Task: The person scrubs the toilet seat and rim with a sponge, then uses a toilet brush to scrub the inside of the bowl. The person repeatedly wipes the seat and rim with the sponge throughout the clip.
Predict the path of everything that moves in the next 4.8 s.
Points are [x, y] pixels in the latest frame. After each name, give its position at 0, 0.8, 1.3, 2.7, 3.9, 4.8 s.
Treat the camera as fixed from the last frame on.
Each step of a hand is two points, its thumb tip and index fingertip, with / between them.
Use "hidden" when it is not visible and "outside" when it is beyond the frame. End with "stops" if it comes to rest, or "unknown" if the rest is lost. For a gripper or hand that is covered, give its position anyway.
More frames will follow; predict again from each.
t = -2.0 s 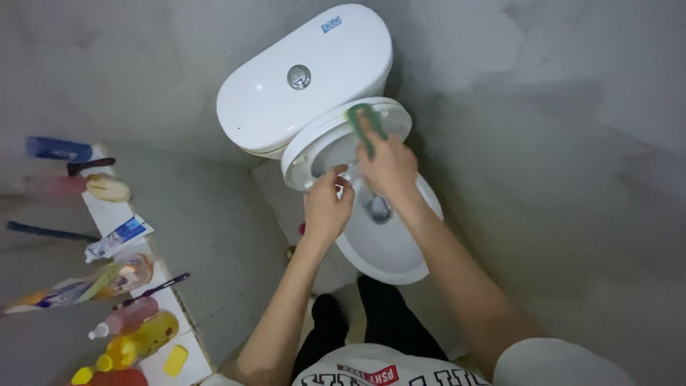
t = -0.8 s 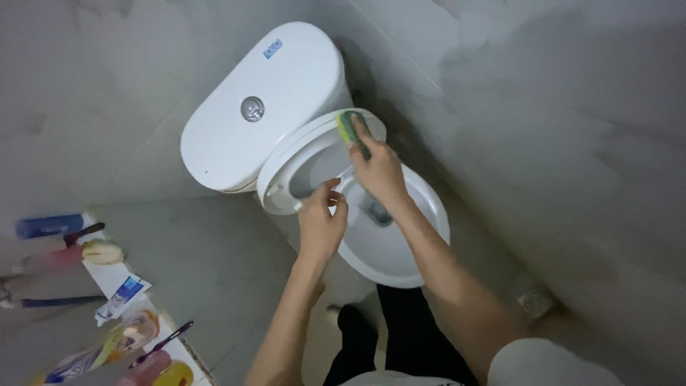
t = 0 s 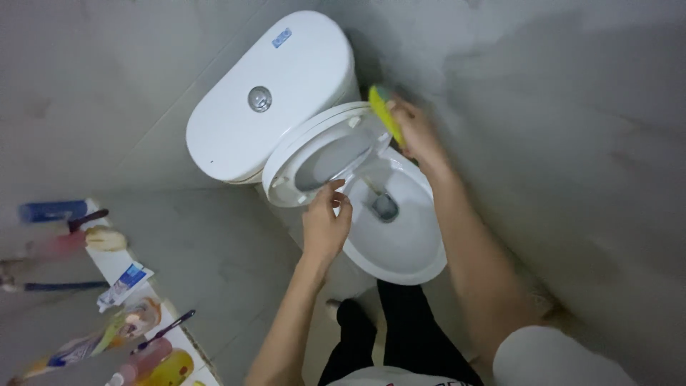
green and yellow scrubbing sponge: [386, 115] [359, 111] [342, 115] [363, 118] [312, 159] [357, 132]
left hand: [345, 201]/[341, 183] [328, 196]/[320, 177] [312, 192]/[284, 154] [304, 203]/[290, 163] [298, 201]/[287, 164] [301, 199]/[289, 160]
right hand: [389, 110]/[384, 106] [361, 113]/[363, 92] [346, 119]/[352, 91] [359, 128]/[361, 100] [324, 183]/[302, 140] [343, 157]/[345, 121]

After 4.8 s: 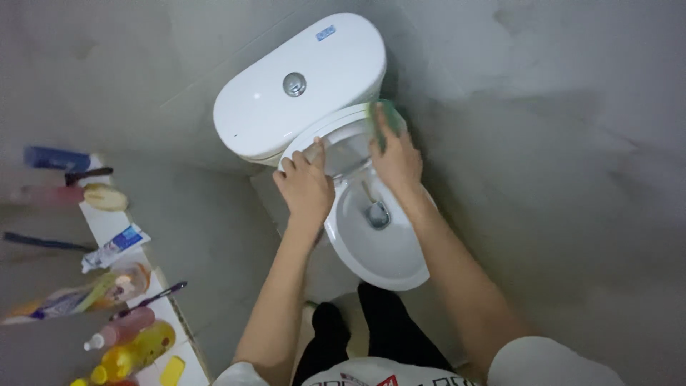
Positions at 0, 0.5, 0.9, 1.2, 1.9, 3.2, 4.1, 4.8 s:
green and yellow scrubbing sponge: [384, 121] [403, 118] [406, 116] [412, 129] [417, 143] [414, 136] [401, 121] [394, 121]
left hand: [320, 178]/[316, 138] [324, 179]/[318, 137] [328, 176]/[324, 132] [336, 176]/[327, 128] [331, 175]/[325, 128] [329, 183]/[320, 134] stops
right hand: [366, 143]/[375, 109] [397, 126]/[407, 110] [399, 120]/[405, 107] [418, 126]/[418, 115] [420, 134]/[417, 129] [417, 128]/[420, 120] [397, 122]/[414, 107] [394, 114]/[410, 93]

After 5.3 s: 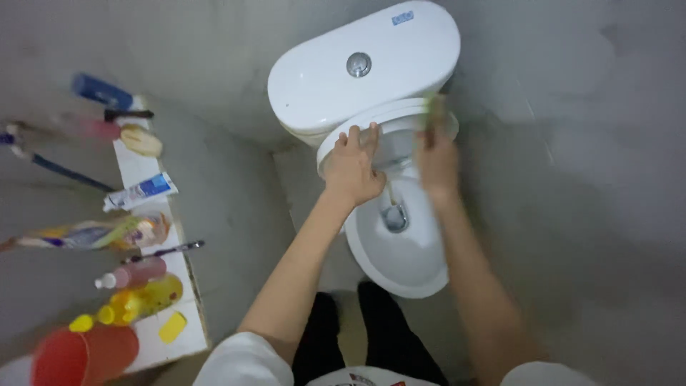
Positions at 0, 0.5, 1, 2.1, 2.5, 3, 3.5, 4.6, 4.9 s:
green and yellow scrubbing sponge: [433, 119] [397, 130] [432, 129] [426, 124] [422, 125] [434, 126] [444, 124] [445, 121] [468, 118]
left hand: [376, 176]/[373, 124] [372, 168]/[353, 107] [374, 175]/[357, 113] [376, 174]/[364, 114] [375, 173]/[365, 119] stops
right hand: [420, 127]/[439, 103] [385, 149]/[397, 110] [416, 136]/[441, 104] [411, 138]/[427, 99] [416, 139]/[432, 101] [424, 137]/[438, 100] [437, 134]/[456, 106] [437, 131]/[454, 96] [478, 117]/[485, 100]

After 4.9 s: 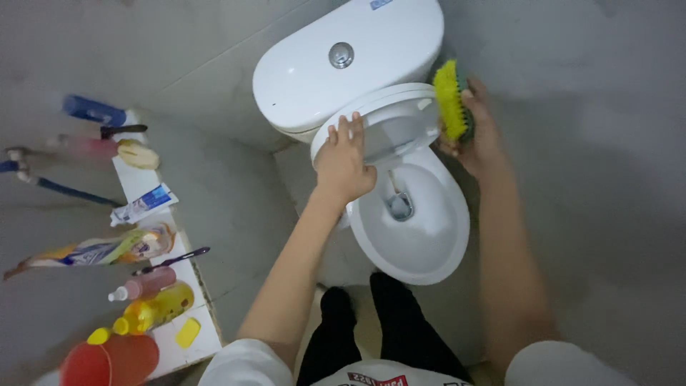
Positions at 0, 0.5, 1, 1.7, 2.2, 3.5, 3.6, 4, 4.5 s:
green and yellow scrubbing sponge: [453, 101] [436, 102] [429, 105] [421, 104] [414, 104] [453, 104] [460, 105] [452, 106] [390, 117]
left hand: [364, 169]/[353, 113] [365, 172]/[353, 114] [366, 169]/[352, 114] [364, 170]/[349, 112] [369, 171]/[351, 111] [372, 163]/[366, 103] [370, 163]/[363, 105] [367, 163]/[357, 107] [336, 191]/[307, 142]
right hand: [462, 99]/[469, 81] [429, 106]/[435, 81] [416, 120]/[425, 86] [406, 124]/[413, 88] [399, 122]/[405, 86] [456, 102]/[459, 87] [460, 103]/[465, 89] [446, 123]/[454, 99] [385, 137]/[396, 106]

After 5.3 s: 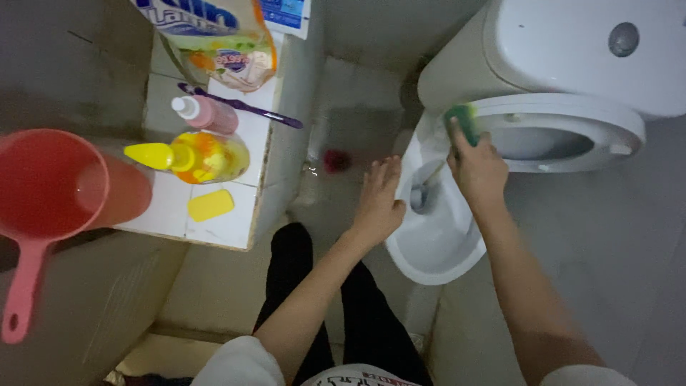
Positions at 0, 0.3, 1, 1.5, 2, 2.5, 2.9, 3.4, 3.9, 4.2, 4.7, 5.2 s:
green and yellow scrubbing sponge: [461, 127] [482, 126] [455, 130] [458, 132] [490, 168] [527, 147] [577, 115] [585, 123] [589, 118] [607, 124] [623, 131] [607, 118]
left hand: [398, 201]/[395, 158] [396, 197]/[394, 154] [388, 200]/[390, 163] [383, 207]/[385, 172] [384, 204]/[384, 171] [402, 183]/[411, 149] [428, 182]/[436, 147] [435, 191]/[444, 157] [445, 195]/[459, 160] [451, 199]/[462, 162] [451, 204]/[467, 168] [455, 201]/[468, 167]
right hand: [455, 154]/[458, 115] [467, 153]/[474, 116] [455, 149]/[442, 126] [466, 149]/[447, 129] [478, 177]/[510, 171] [498, 155]/[542, 154] [546, 121]/[588, 115] [581, 126]/[596, 136] [560, 126]/[602, 112] [575, 134]/[625, 117] [595, 139]/[633, 118] [573, 133]/[618, 107]

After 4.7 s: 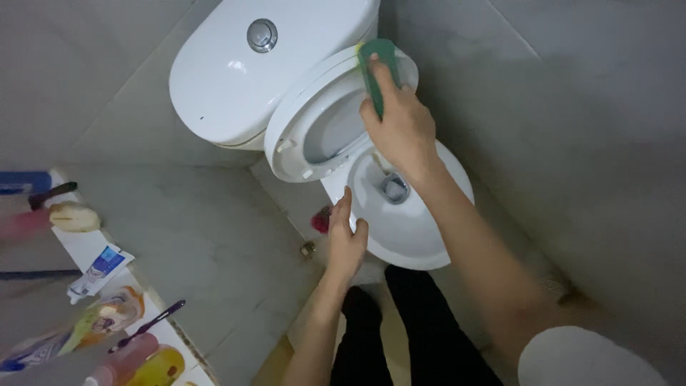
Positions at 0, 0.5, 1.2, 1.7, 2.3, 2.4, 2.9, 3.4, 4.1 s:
green and yellow scrubbing sponge: [378, 73] [351, 84] [353, 79] [382, 63] [366, 69] [352, 77] [313, 87] [435, 76] [403, 71]
left hand: [361, 221]/[344, 187] [362, 217]/[346, 185] [334, 203]/[314, 172] [336, 205]/[316, 174] [331, 210]/[311, 179] [332, 210]/[311, 180] [336, 210]/[314, 178] [342, 210]/[324, 178] [359, 203]/[347, 173]
right hand: [366, 101]/[376, 56] [344, 117]/[349, 70] [344, 111]/[354, 63] [374, 88]/[384, 49] [356, 99]/[355, 52] [346, 113]/[341, 60] [317, 124]/[304, 75] [439, 79]/[456, 53] [390, 97]/[412, 59]

